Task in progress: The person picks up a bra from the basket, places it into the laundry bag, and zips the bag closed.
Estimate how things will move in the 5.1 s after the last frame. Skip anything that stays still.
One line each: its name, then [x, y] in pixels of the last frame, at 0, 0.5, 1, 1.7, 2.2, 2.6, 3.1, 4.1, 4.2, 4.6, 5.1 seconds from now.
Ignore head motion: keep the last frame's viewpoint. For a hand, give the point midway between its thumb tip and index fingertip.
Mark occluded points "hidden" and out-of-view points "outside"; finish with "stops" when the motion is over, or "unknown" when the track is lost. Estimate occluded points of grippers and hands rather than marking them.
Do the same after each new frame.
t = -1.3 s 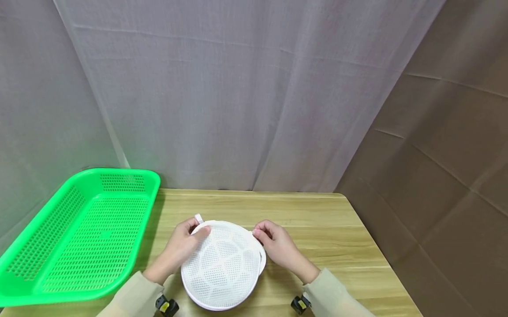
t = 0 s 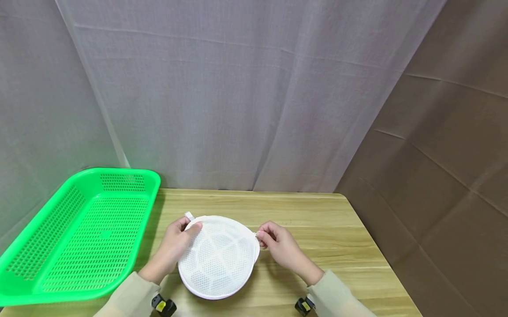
white mesh laundry bag: [218, 257] [221, 256] [229, 257] [225, 267] [220, 263] [220, 263] [218, 260] [220, 257] [221, 258] [226, 266] [224, 268]
left hand: [210, 224] [211, 225] [223, 221] [229, 228] [222, 223] [221, 224] [216, 222] [224, 220] [227, 220] [238, 228] [234, 228]
right hand: [266, 235] [269, 231] [270, 224] [263, 229] stops

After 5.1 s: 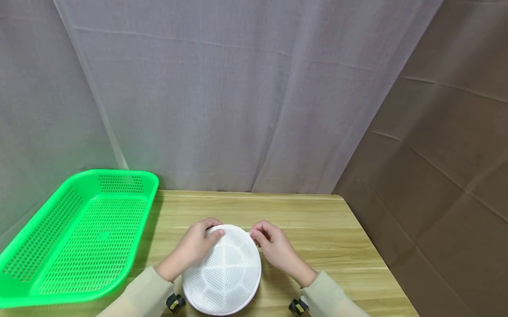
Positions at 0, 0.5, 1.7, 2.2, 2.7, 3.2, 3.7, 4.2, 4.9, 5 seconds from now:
white mesh laundry bag: [222, 269] [221, 269] [221, 261] [221, 259] [220, 255] [224, 264] [222, 274] [219, 270] [217, 266] [216, 265]
left hand: [233, 229] [230, 227] [220, 221] [219, 220] [219, 219] [240, 220] [240, 228] [237, 225] [229, 221] [228, 219]

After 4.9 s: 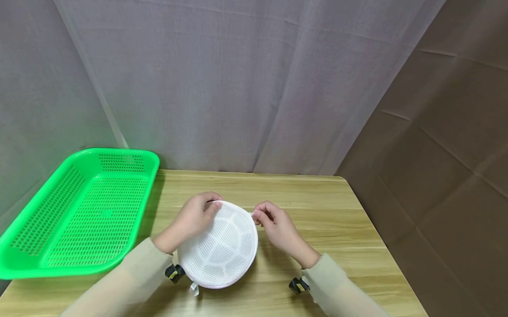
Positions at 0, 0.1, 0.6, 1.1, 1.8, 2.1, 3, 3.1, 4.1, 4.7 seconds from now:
white mesh laundry bag: [218, 245] [218, 244] [216, 240] [220, 249] [220, 251] [219, 250] [215, 246] [215, 246] [218, 255] [216, 253]
left hand: [231, 202] [229, 201] [223, 198] [240, 206] [239, 210] [237, 208] [228, 203] [227, 203] [241, 214] [237, 211]

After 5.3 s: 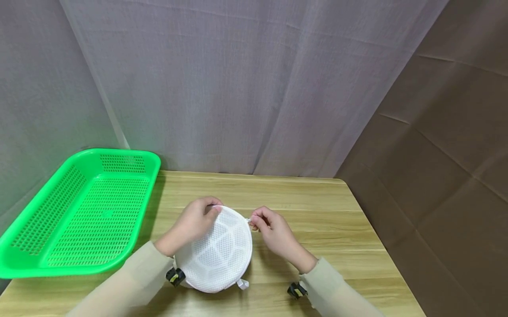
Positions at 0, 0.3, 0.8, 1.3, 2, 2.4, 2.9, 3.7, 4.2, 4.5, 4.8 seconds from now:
white mesh laundry bag: [214, 250] [214, 249] [213, 247] [217, 252] [216, 256] [212, 254] [209, 251] [211, 254] [217, 261] [217, 260] [216, 256]
left hand: [231, 207] [229, 207] [224, 204] [237, 209] [234, 212] [228, 209] [223, 207] [228, 208] [239, 217] [238, 215] [235, 212]

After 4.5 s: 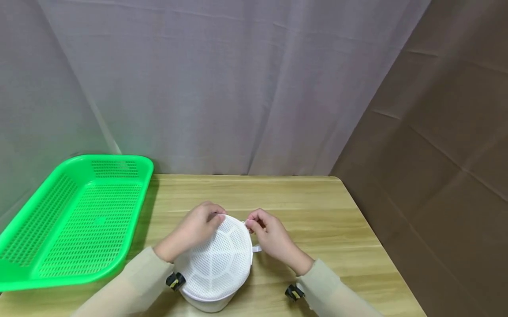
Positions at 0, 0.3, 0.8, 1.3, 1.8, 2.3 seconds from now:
white mesh laundry bag: [214, 262] [212, 257] [210, 256] [209, 254] [206, 254] hidden
left hand: [233, 216] [230, 213] [224, 210] [221, 210] [213, 210] unknown

